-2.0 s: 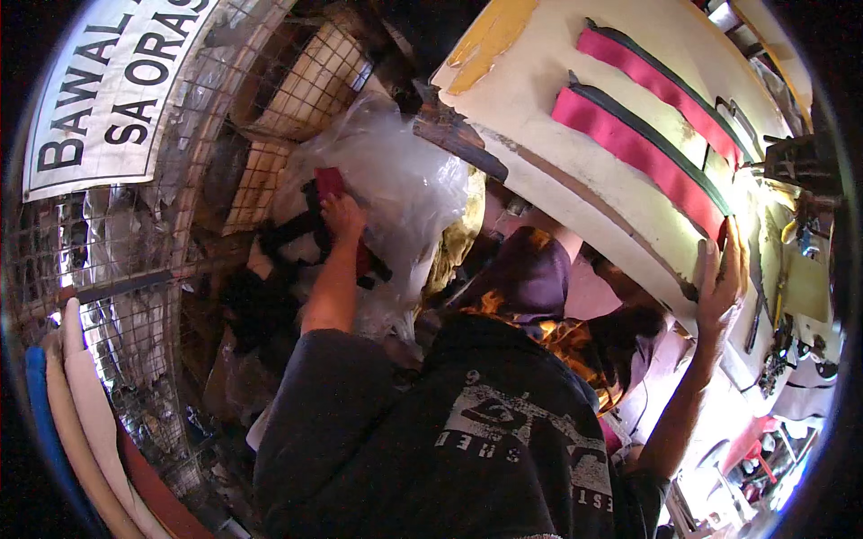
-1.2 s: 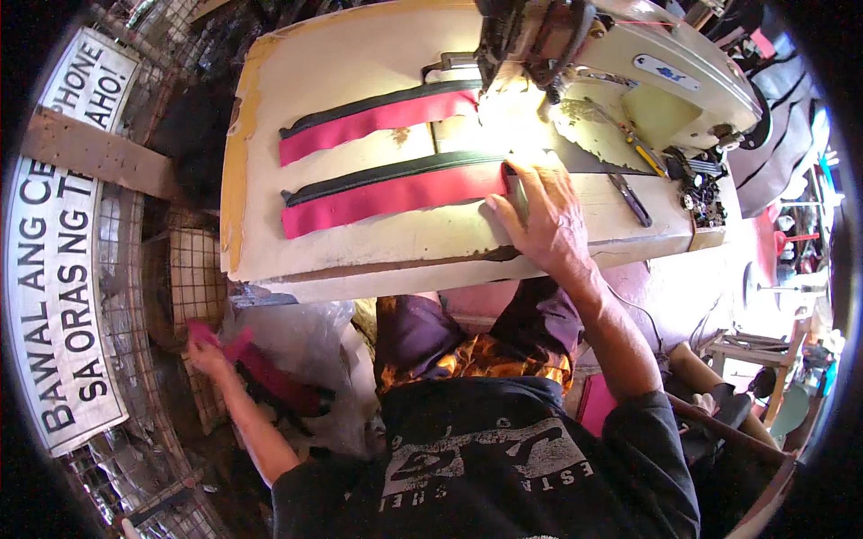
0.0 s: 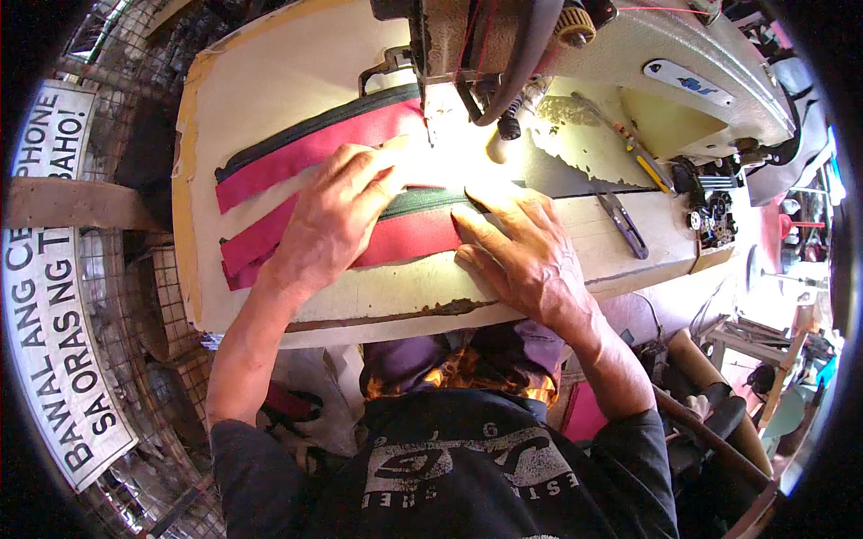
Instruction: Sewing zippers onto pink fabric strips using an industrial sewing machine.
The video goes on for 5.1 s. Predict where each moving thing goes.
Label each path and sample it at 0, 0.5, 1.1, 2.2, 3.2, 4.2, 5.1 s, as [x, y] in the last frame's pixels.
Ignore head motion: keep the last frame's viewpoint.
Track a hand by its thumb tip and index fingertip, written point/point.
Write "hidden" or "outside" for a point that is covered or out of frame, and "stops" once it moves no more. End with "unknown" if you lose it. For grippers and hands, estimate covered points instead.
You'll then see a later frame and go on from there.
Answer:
pink fabric strip with black zipper: [384, 232] [393, 238] hidden [418, 241] [423, 230] [425, 207] [432, 200]
plain pink fabric strip: [310, 205] [307, 202] [313, 199] [319, 201] [314, 190] [309, 179] [307, 177]
left hand: [379, 198]/[402, 169] [391, 214]/[410, 185] [393, 221]/[410, 186] [408, 239]/[433, 199] [419, 221]/[434, 180] [416, 201]/[425, 168] [417, 202]/[432, 162]

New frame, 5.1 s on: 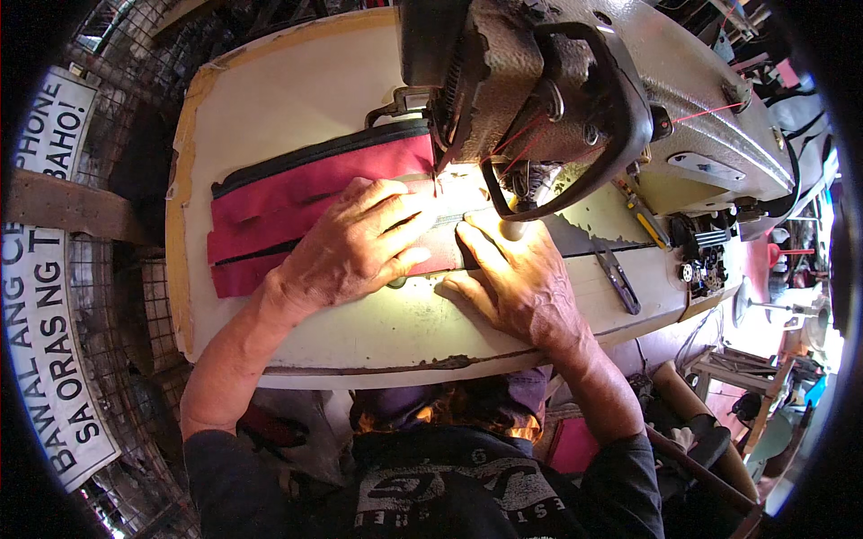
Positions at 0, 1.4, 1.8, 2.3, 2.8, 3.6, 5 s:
pink fabric strip with black zipper: [431, 249] [430, 240] [430, 230] [430, 222] [430, 221] [480, 250] [483, 291]
plain pink fabric strip: [307, 221] [307, 217] [306, 207] [303, 204] [301, 204] [440, 288] [430, 287]
sewing machine handwheel: [790, 178] [790, 178] [784, 161] [786, 160] [785, 181] stops
left hand: [418, 254]/[436, 215] [417, 251]/[431, 213] [415, 241]/[428, 203] [421, 234]/[430, 197] [420, 232]/[436, 191] [432, 253]/[430, 220] [429, 394]/[445, 335]

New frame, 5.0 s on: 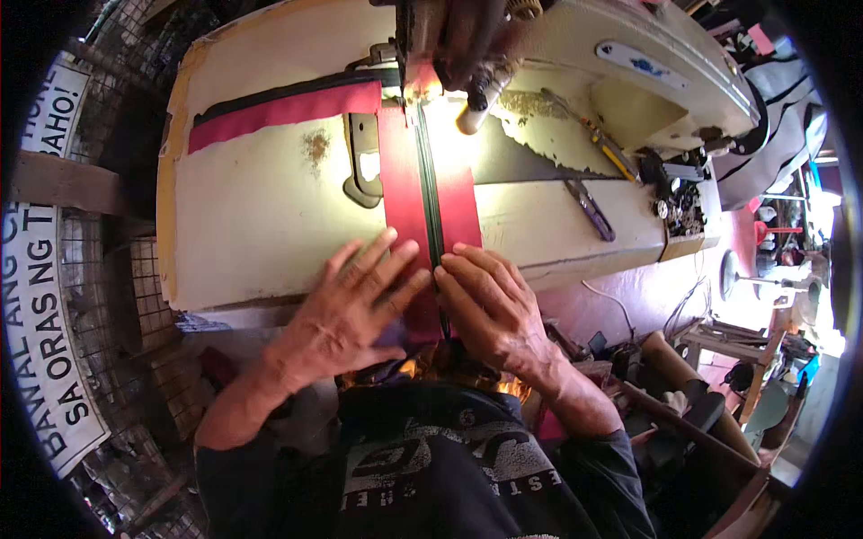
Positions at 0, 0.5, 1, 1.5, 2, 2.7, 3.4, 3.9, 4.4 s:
pink fabric strip with black zipper: [286, 105] [286, 105] [286, 105] [286, 105] [286, 105] [286, 105] [286, 105] [286, 105] [315, 157]
pink fabric strip with black zipper: [454, 216] [456, 224] [455, 223] [454, 218] [454, 216] [454, 199] [449, 173] [451, 187] [438, 157]
plain pink fabric strip: [405, 216] [404, 227] [408, 226] [411, 233] [409, 224] [413, 213] [408, 194] [408, 185] [404, 166]
metal thread snips: [591, 210] [591, 210] [591, 210] [591, 210] [591, 210] [591, 210] [591, 210] [591, 210] [551, 203]
left hand: [408, 328]/[420, 260] [392, 305]/[421, 277] [402, 301]/[424, 275] [409, 207]/[415, 171] [422, 227]/[417, 170] [422, 233]/[421, 180] [413, 215]/[415, 176] [394, 168]/[402, 136] [372, 49]/[355, 44]
right hand: [452, 304]/[443, 260] [443, 297]/[440, 265] [441, 295]/[433, 259] [449, 295]/[431, 264] [454, 313]/[434, 264] [453, 293]/[434, 241] [447, 263]/[432, 212] [496, 222]/[488, 183] [561, 215]/[555, 194]

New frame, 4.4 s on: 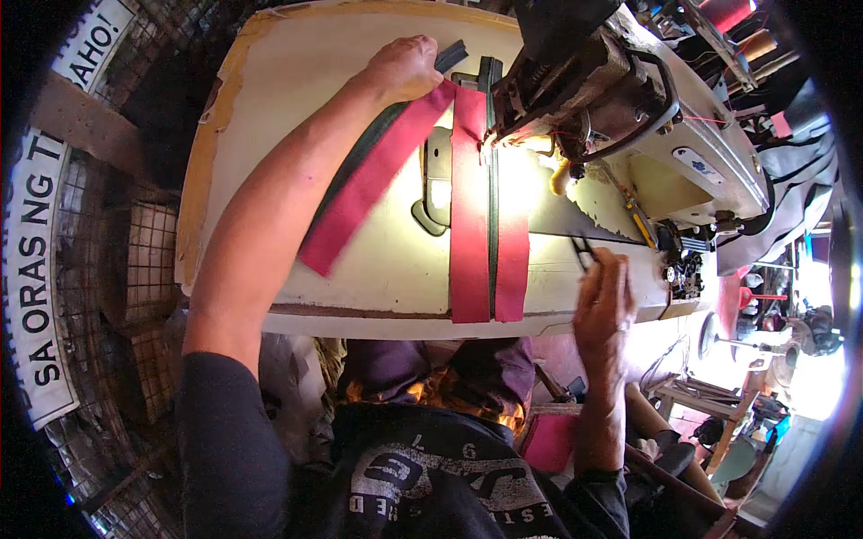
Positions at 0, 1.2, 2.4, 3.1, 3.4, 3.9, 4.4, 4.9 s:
pink fabric strip with black zipper: [371, 168] [338, 166] [284, 157] stops
metal thread snips: [588, 259] hidden [637, 261] stops
left hand: [445, 75]/[427, 64] [342, 52]/[331, 38] [451, 307]/[472, 296] [458, 314]/[472, 294] [464, 311]/[473, 288] [464, 312]/[473, 291] [466, 257]/[463, 201] [473, 264]/[482, 221]
right hand: [595, 270]/[594, 251] [486, 247]/[488, 215] [486, 330]/[488, 297] [487, 319]/[501, 303] [484, 330]/[490, 293] [484, 335]/[489, 297] [485, 337]/[480, 301] [492, 338]/[485, 300]

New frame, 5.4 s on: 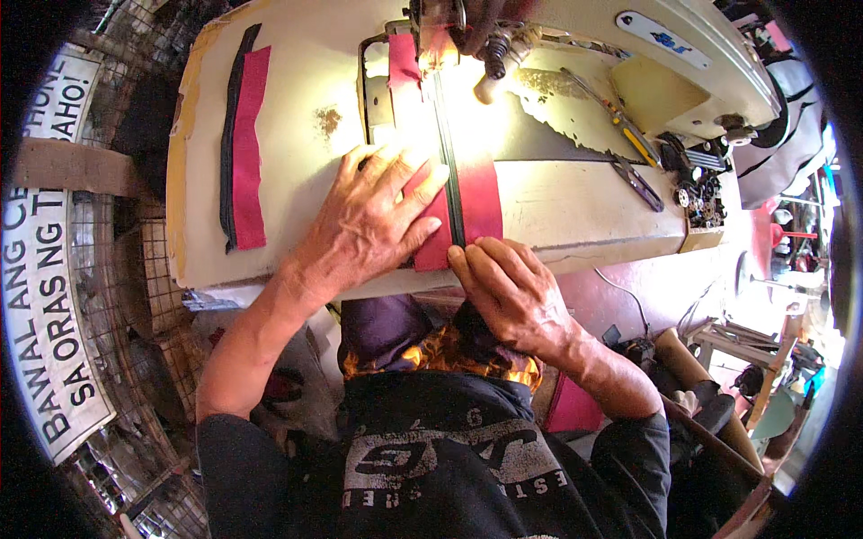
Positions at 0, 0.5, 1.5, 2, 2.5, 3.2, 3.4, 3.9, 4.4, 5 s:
pink fabric strip with black zipper: [468, 151] [465, 135] [456, 93] [455, 88] [453, 98] [450, 96] [451, 96] [448, 88] stops
plain pink fabric strip: [418, 148] [418, 132] [407, 91] [405, 70] stops
left hand: [432, 221]/[445, 169] [432, 208]/[436, 161] [429, 180]/[433, 144] [423, 163]/[431, 123] [414, 167]/[425, 143] [409, 163]/[431, 143] [408, 162]/[432, 142] [394, 162]/[430, 143] [397, 160]/[429, 140] [401, 162]/[428, 141]
right hand: [482, 299]/[457, 252] [479, 282]/[458, 221] [472, 231]/[451, 178] [467, 199]/[441, 151] [484, 166]/[475, 141] [461, 177]/[449, 144] [456, 187]/[444, 154] [447, 186]/[443, 148] stops

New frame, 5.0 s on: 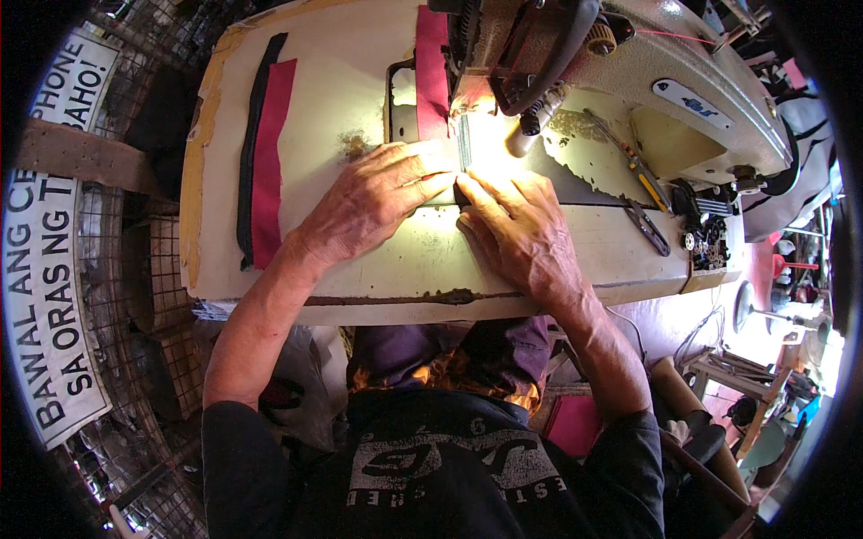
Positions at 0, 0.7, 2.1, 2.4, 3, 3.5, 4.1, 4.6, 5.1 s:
pink fabric strip with black zipper: [473, 124] [472, 120] [450, 51] [452, 44] [453, 41] [453, 36] [443, 63] [378, 46] [430, 49]
plain pink fabric strip: [431, 104] [431, 103] [435, 61] [434, 58] [434, 57] [434, 56] [423, 85] [367, 66] [413, 46]
sewing machine handwheel: [787, 162] [787, 162] [787, 162] [789, 146] [791, 141] [789, 150] stops
left hand: [423, 195]/[450, 176] [420, 210]/[448, 179] [424, 171]/[445, 139] [428, 170]/[445, 138] [426, 164]/[445, 129] [425, 159]/[441, 130] [427, 15]/[411, 2] [244, 106]/[242, 74] [426, 123]/[434, 111]

